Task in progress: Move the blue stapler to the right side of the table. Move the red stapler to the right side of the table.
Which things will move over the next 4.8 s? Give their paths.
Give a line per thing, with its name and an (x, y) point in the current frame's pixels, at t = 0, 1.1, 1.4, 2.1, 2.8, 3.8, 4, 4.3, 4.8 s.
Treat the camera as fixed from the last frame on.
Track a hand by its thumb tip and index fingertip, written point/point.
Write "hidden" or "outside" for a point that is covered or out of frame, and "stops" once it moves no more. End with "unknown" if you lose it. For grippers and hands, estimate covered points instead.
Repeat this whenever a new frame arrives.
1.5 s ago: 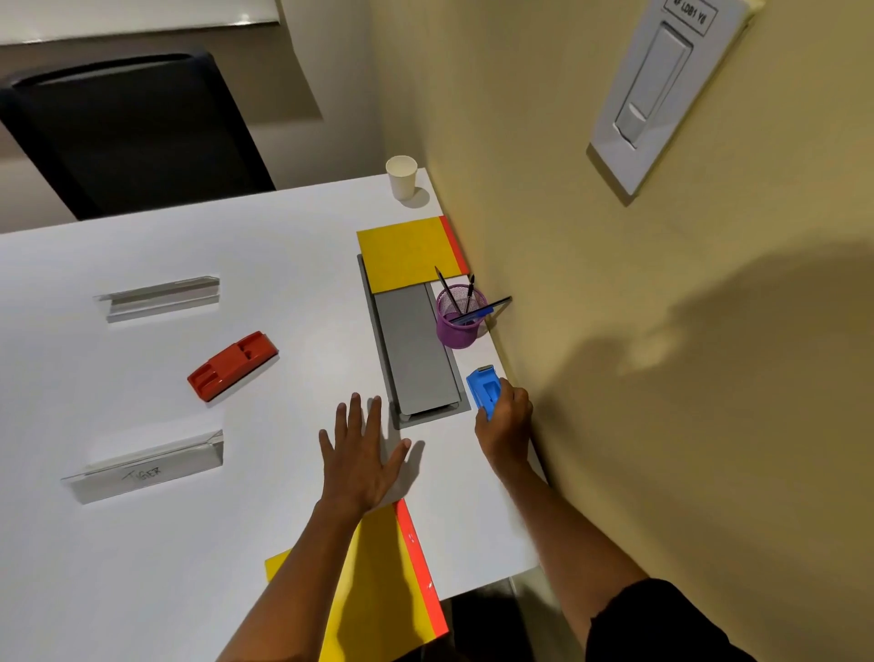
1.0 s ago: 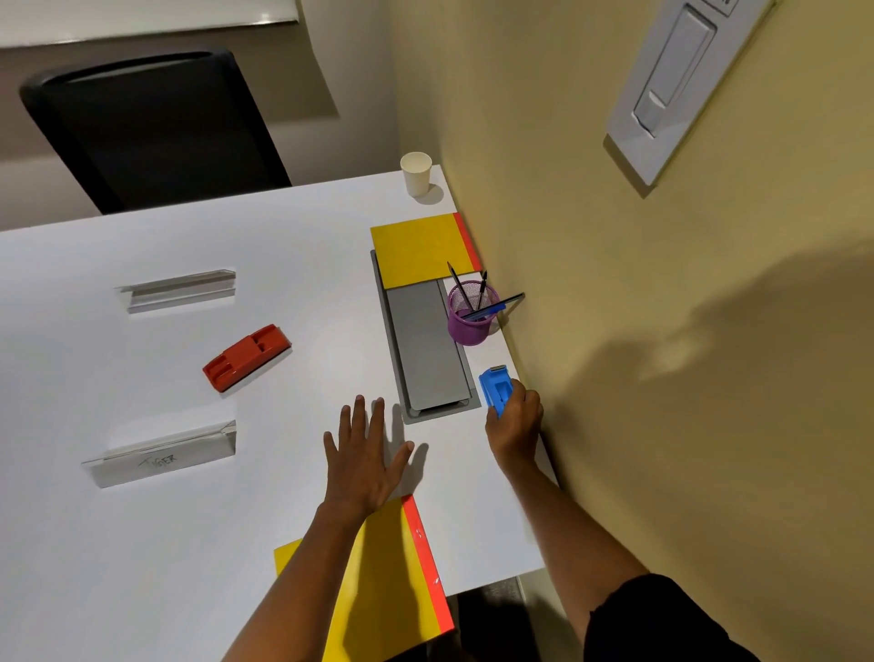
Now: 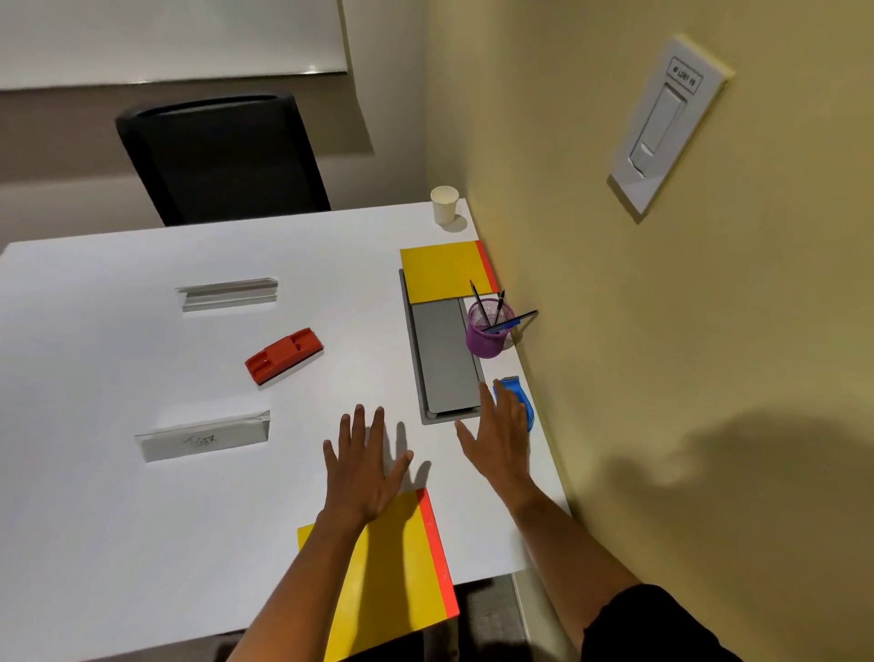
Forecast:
red stapler: (284, 355) (284, 355) (284, 355) (276, 361) (331, 369) (528, 465) (537, 482) stops
left hand: (406, 449)/(376, 407) (254, 490)/(205, 456) (259, 431)/(215, 403) (268, 411)/(232, 391) (314, 422)/(274, 389) (425, 534)/(389, 476) (448, 532)/(415, 476) (463, 533)/(432, 477) (449, 537)/(419, 480)
right hand: (458, 419)/(487, 383) (279, 437)/(293, 378) (280, 398)/(288, 350) (294, 366)/(282, 334) (333, 390)/(347, 359) (523, 502)/(555, 491) (534, 518)/(564, 510) (532, 521)/(566, 511) (530, 514)/(567, 504)

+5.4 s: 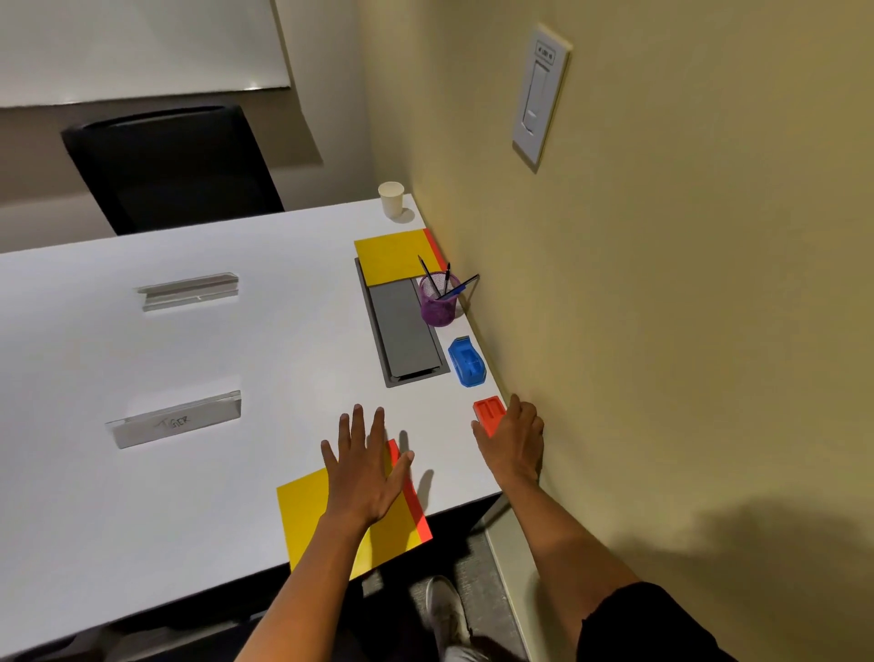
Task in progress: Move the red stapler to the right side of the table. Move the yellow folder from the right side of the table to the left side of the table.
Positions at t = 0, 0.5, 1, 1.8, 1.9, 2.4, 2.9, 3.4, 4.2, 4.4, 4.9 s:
yellow folder with red spine: (369, 527) (369, 527) (369, 527) (369, 527) (369, 527) (369, 527) (369, 527) (369, 527) (369, 527) (369, 527) (358, 509)
left hand: (407, 447)/(376, 406) (403, 390)/(372, 360) (422, 324)/(408, 304) (449, 300)/(441, 284) (447, 304)/(438, 286) (443, 365)/(435, 349) (426, 369)/(402, 350) (393, 381)/(364, 362) (337, 536)/(296, 511) (338, 552)/(297, 526) (351, 536)/(315, 512)
right hand: (474, 419)/(516, 398) (442, 346)/(474, 330) (423, 313)/(452, 297) (436, 315)/(455, 299) (436, 315)/(460, 299) (450, 365)/(466, 336) (452, 355)/(470, 332) (432, 363)/(444, 341) (409, 496)/(417, 468) (419, 521)/(431, 494) (414, 539)/(430, 530)

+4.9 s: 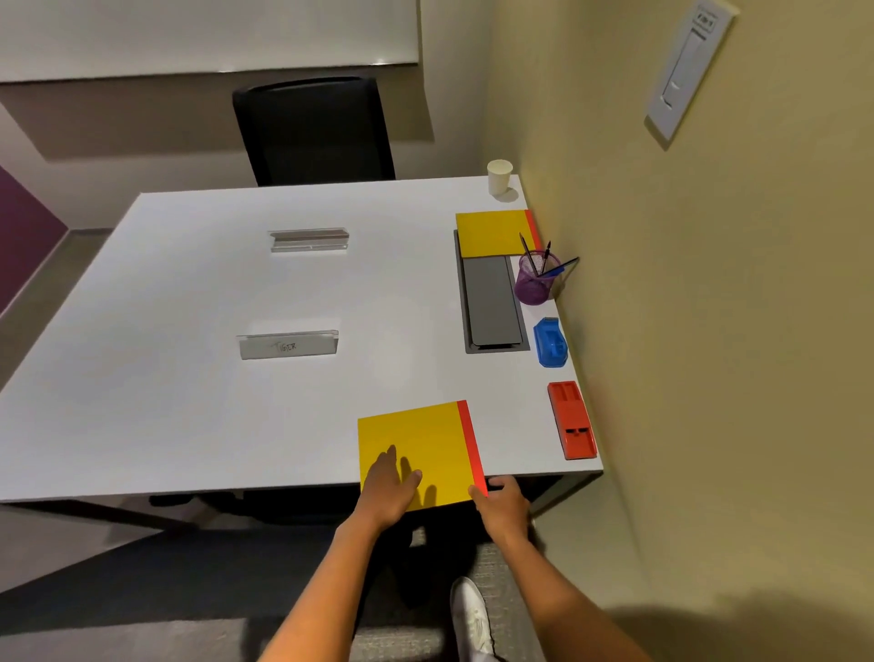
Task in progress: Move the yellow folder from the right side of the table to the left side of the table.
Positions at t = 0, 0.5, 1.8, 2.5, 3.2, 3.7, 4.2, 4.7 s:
yellow folder with red spine: (422, 456) (433, 423) (255, 374) outside outside outside outside outside
left hand: (419, 468)/(390, 442) (422, 426)/(393, 403) (178, 395)/(182, 390) outside outside outside outside outside
right hand: (471, 490)/(487, 487) (490, 418)/(489, 413) (285, 349)/(282, 352) outside outside outside outside outside

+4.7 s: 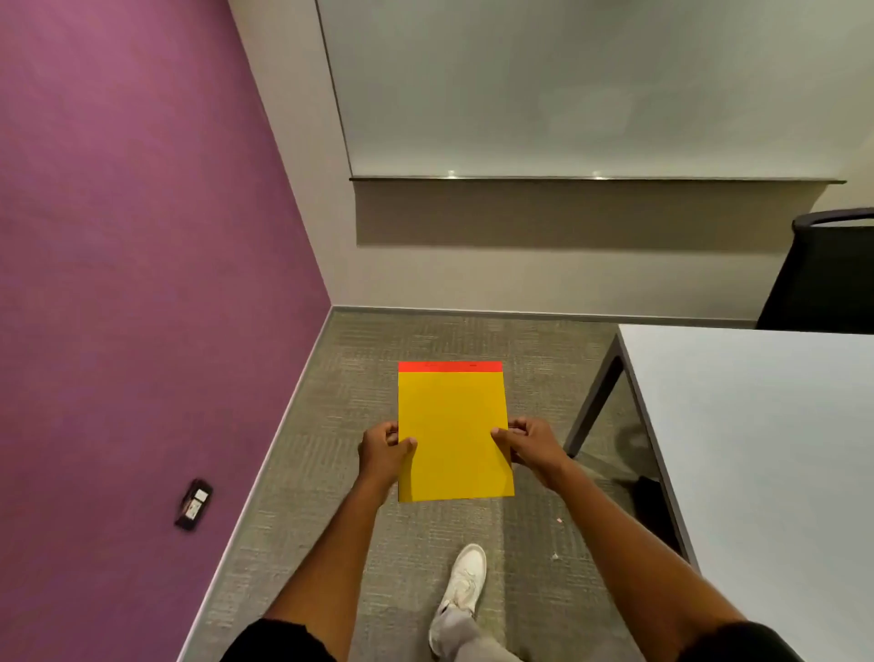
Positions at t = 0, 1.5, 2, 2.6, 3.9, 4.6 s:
yellow folder with red spine: (455, 430) (645, 208) (755, 176) outside outside outside
left hand: (412, 442)/(411, 436) (624, 185)/(625, 187) (734, 153)/(735, 154) (871, 146)/(872, 149) outside outside
right hand: (494, 433)/(492, 434) (661, 207)/(661, 213) (773, 174)/(770, 173) outside outside outside

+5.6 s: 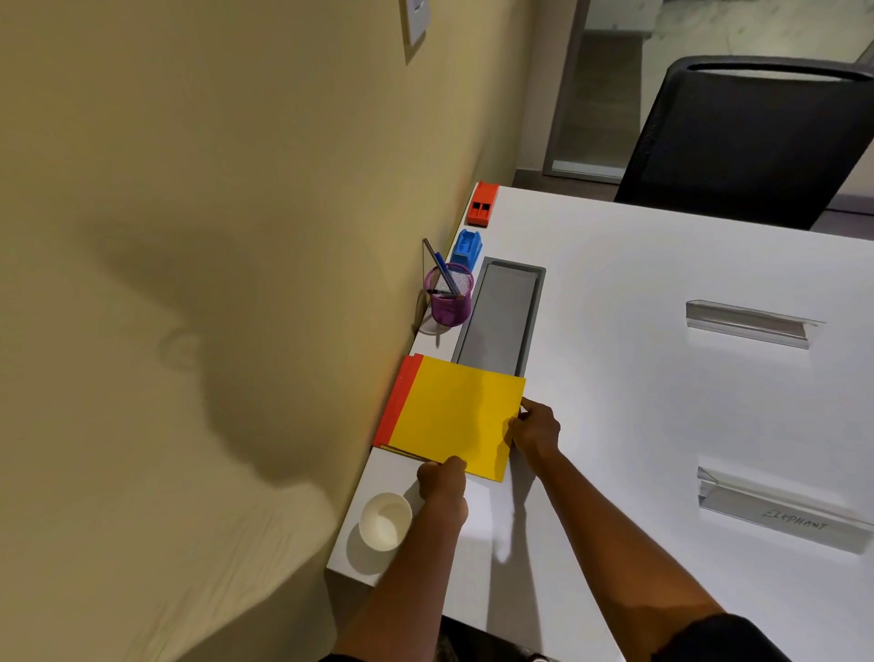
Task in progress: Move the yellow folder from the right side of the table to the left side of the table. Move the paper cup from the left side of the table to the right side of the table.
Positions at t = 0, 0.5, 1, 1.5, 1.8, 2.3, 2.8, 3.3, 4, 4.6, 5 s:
white paper cup: (385, 521) (385, 521) (385, 521) (385, 521) (385, 521) (385, 521) (385, 521) (388, 523) (403, 528) (415, 537) (419, 544)
white paper cup: hidden hidden hidden hidden hidden hidden hidden (385, 550) (401, 554) (410, 562) (412, 567)
right hand: (519, 419)/(510, 409) (498, 436)/(504, 416) (497, 433)/(509, 414) (523, 474)/(556, 414) (523, 519)/(559, 445) (447, 584)/(475, 485) (371, 579)/(409, 487) (365, 563)/(393, 495) (377, 575)/(400, 514) (393, 579)/(407, 508) (426, 525)/(428, 520)

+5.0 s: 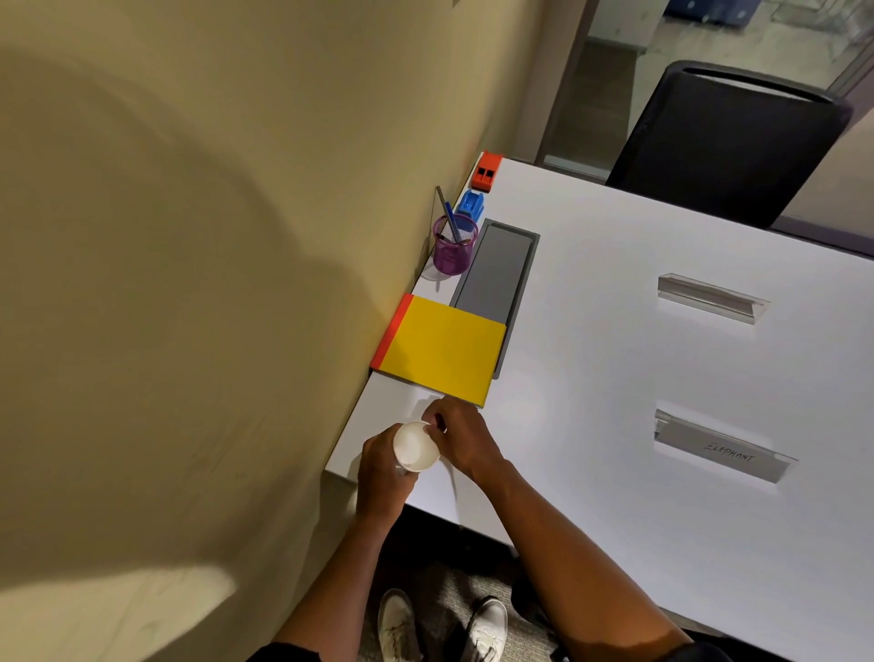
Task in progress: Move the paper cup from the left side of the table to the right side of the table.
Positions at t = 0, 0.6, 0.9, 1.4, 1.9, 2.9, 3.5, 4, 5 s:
white paper cup: (417, 446) (423, 413) (476, 390) (550, 411) (735, 510) outside outside outside (873, 481)
white paper cup: (408, 467) (397, 436) stops
left hand: (432, 468)/(403, 428) (426, 457)/(393, 427) (434, 457)/(367, 409) (539, 455)/(504, 382) (744, 559)/(717, 485) outside outside outside outside/(825, 501)
right hand: (427, 426)/(427, 424) (442, 396)/(443, 388) (501, 383)/(503, 378) (583, 411)/(582, 407) (808, 530)/(782, 515) outside outside outside outside/(872, 469)

